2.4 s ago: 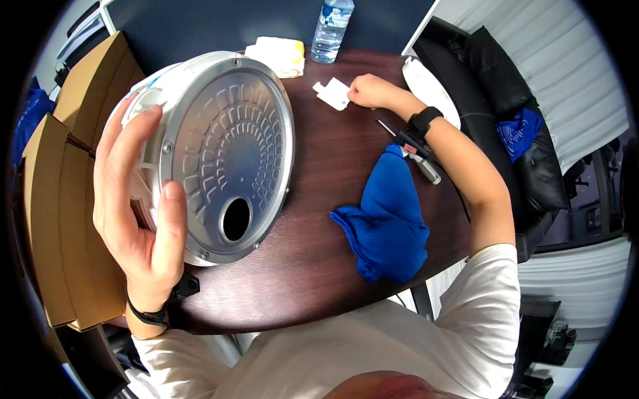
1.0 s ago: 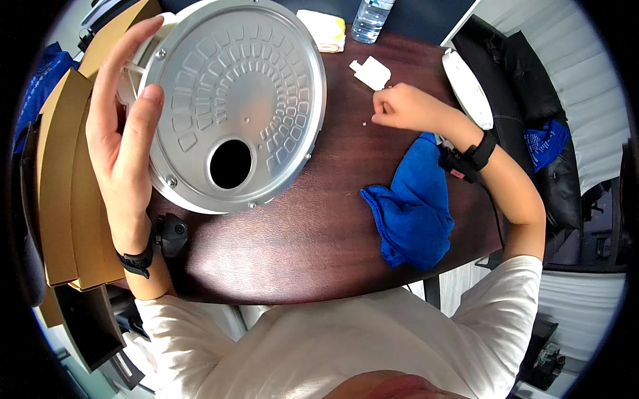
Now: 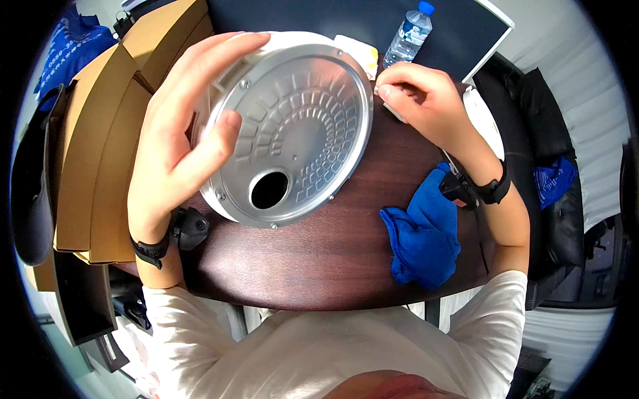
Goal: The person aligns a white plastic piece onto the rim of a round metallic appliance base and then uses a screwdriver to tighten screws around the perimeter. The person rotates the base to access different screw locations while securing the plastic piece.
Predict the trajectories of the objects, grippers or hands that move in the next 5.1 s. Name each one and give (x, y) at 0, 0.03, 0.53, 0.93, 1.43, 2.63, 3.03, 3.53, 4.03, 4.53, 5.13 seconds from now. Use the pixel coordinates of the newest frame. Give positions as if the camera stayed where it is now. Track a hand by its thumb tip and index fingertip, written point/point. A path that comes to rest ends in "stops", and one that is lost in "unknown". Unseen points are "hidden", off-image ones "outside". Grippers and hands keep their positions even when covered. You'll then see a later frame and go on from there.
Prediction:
white rice cooker with metal plate: (280, 130) (280, 135) (258, 147) (256, 148) (247, 146) (257, 145) stops
small silver screw: (376, 91) (373, 94) (284, 134) (290, 132) (277, 116) (337, 74) (342, 72) stops
left hand: (237, 128)/(258, 46) (240, 137)/(261, 49) (276, 139)/(277, 110) (280, 144)/(279, 123) (271, 130)/(269, 104) (270, 124)/(251, 58) stops
right hand: (374, 96)/(373, 95) (373, 98)/(371, 95) (306, 136)/(298, 129) (305, 133)/(303, 122) (292, 115)/(293, 111) (348, 77)/(349, 71) (350, 76)/(351, 72) (350, 74)/(352, 69) (351, 74)/(353, 73) (354, 75)/(354, 65) (346, 73)/(355, 62)

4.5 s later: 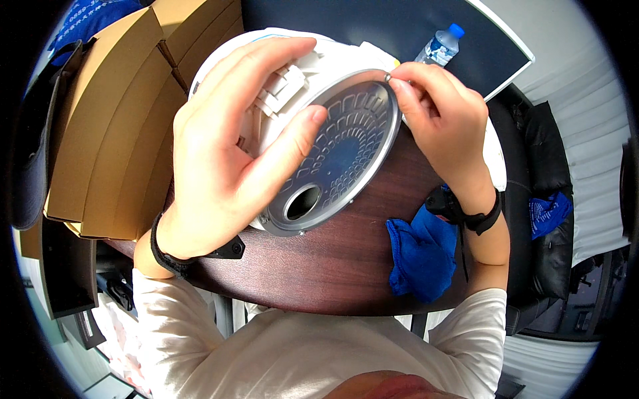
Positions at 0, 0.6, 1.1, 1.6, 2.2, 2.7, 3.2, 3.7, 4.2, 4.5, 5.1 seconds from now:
white rice cooker with metal plate: (298, 133) (298, 133) (299, 133) (299, 134) (299, 133) (305, 133) (316, 126) (316, 124) (321, 125) (320, 125) (312, 122)
small silver screw: (387, 77) (388, 77) (387, 77) (387, 77) (384, 74) (384, 75) (321, 13) stops
small silver screw: hidden hidden hidden hidden hidden hidden hidden (425, 134) (429, 129) (399, 115) (387, 103)
left hand: (313, 118)/(305, 47) (313, 117)/(309, 47) (313, 115)/(305, 46) (313, 118)/(309, 46) (312, 111)/(303, 44) (305, 109)/(296, 44) (280, 76)/(271, 24) (272, 80)/(261, 26) (286, 87)/(275, 28) (280, 84)/(271, 26) (269, 73)/(261, 25)
right hand: (394, 84)/(396, 75) (386, 81)/(397, 72) (384, 83)/(393, 77) (384, 84)/(393, 78) (381, 77)/(389, 72) (387, 66)/(389, 67) (425, 124)/(427, 120) (432, 137)/(431, 131) (431, 126)/(434, 126) (400, 116)/(397, 117) (393, 103)/(385, 107)

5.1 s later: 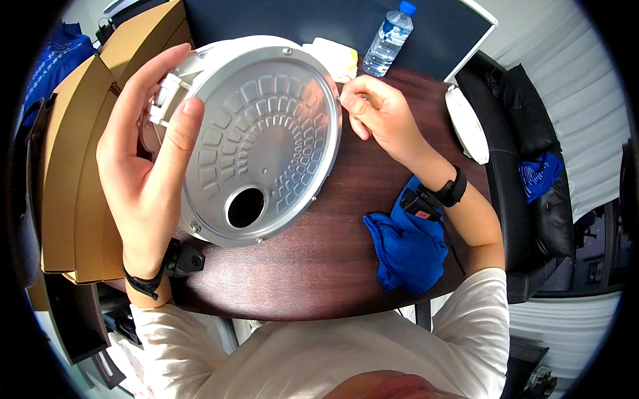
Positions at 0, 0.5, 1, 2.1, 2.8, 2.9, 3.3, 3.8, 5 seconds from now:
white rice cooker with metal plate: (248, 140) (243, 136) (244, 135) (217, 124) stops
small silver screw: (337, 98) (332, 94) (328, 91) (308, 72) (311, 72) (313, 74) (314, 72) (311, 72) (313, 65)
left hand: (192, 104)/(182, 56) (184, 89)/(174, 51) (181, 90)/(174, 50) (157, 78)/(154, 37) (162, 85)/(158, 40) (163, 87)/(159, 42) (167, 84)/(159, 40) stops
right hand: (343, 96)/(337, 102) (335, 91)/(330, 97) (328, 88)/(324, 97) (307, 73)/(294, 50) (313, 79)/(320, 67) (316, 82)/(319, 71) (319, 82)/(322, 72) (309, 76)/(327, 75) (312, 75)/(327, 75)

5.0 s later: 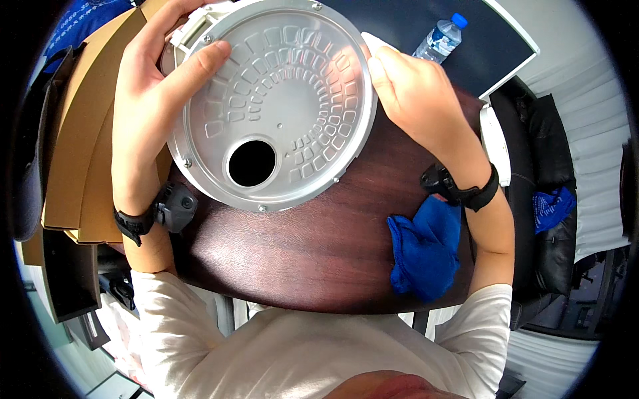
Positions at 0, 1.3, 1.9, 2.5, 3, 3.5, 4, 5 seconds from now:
small silver screw: (368, 59) (364, 59) (368, 62) (372, 68) (371, 70) (368, 67) (370, 67) (386, 93)
left hand: (223, 51)/(217, 2) (223, 51)/(219, 3) (231, 49)/(230, 0) (232, 45)/outside (226, 54)/(220, 4) (226, 49)/(224, 1) (230, 49)/(227, 1) (237, 57)/(233, 4)
right hand: (367, 68)/(381, 72) (368, 66)/(378, 73) (371, 70)/(372, 67) (374, 76)/(379, 69) (374, 76)/(383, 70) (377, 68)/(383, 71) (373, 68)/(376, 71) (395, 79)/(398, 92)

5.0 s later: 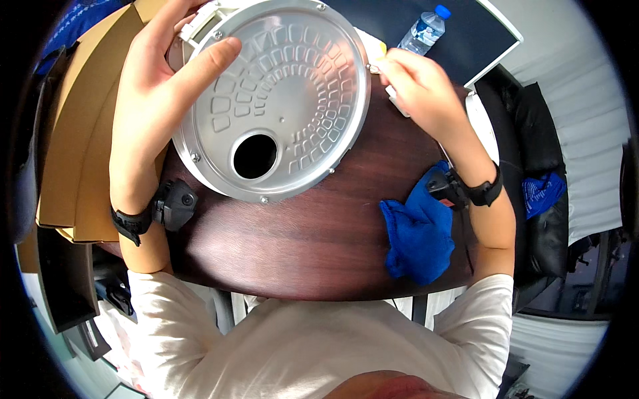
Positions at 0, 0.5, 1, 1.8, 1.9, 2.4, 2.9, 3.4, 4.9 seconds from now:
white rice cooker with metal plate: (270, 98) (299, 110) (328, 131) (342, 125) (342, 125) (348, 123) (346, 122) (338, 100) (336, 96)
small silver screw: (321, 7) (321, 7) (321, 7) (321, 7) (321, 7) (321, 7) (321, 7) (321, 7) (401, 101)
gray-handled screwdriver: (451, 168) (456, 177) (477, 169) (440, 195) (439, 195) (441, 193) (416, 210) (449, 173) (447, 157)
left hand: (235, 44)/outside (260, 72)/(254, 11) (311, 153)/(336, 82) (317, 188)/(363, 129) (318, 188)/(363, 129) (329, 180)/(364, 123) (321, 176)/(367, 122) (318, 125)/(361, 76) (321, 125)/(359, 75)
right hand: (382, 66)/(385, 78) (458, 181)/(468, 173) (473, 179)/(482, 170) (436, 208)/(450, 192) (436, 208)/(450, 192) (438, 206)/(451, 189) (419, 228)/(415, 221) (447, 188)/(455, 167) (441, 172)/(451, 148)

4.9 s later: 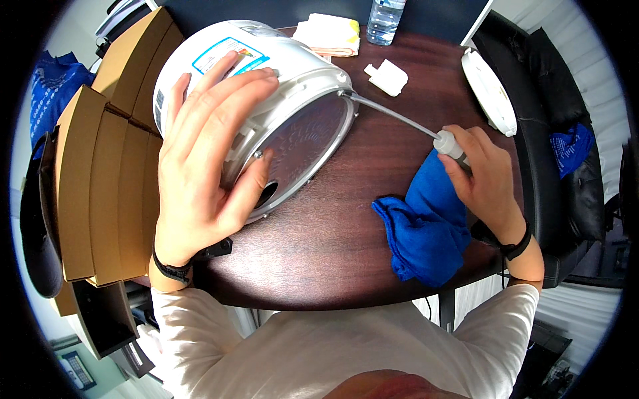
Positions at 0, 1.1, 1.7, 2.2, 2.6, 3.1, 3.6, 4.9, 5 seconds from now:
white rice cooker with metal plate: (255, 117) (250, 117) (248, 118) (250, 115) (245, 115) (244, 116) (245, 114) stops
small silver screw: (340, 93) (338, 85) (339, 86) (340, 87) (333, 79) (333, 80) (333, 83) (328, 76) (328, 76)
gray-handled screwdriver: (441, 140) (410, 177) (432, 112) (431, 101) (423, 89) (419, 116) (422, 99) stops
right hand: (438, 158)/(444, 127) (417, 190)/(398, 204) (424, 118)/(432, 118) (427, 107)/(443, 104) (418, 98)/(434, 95) (411, 118)/(416, 128) (417, 104)/(434, 106) (412, 103)/(431, 105) (412, 103)/(431, 105)

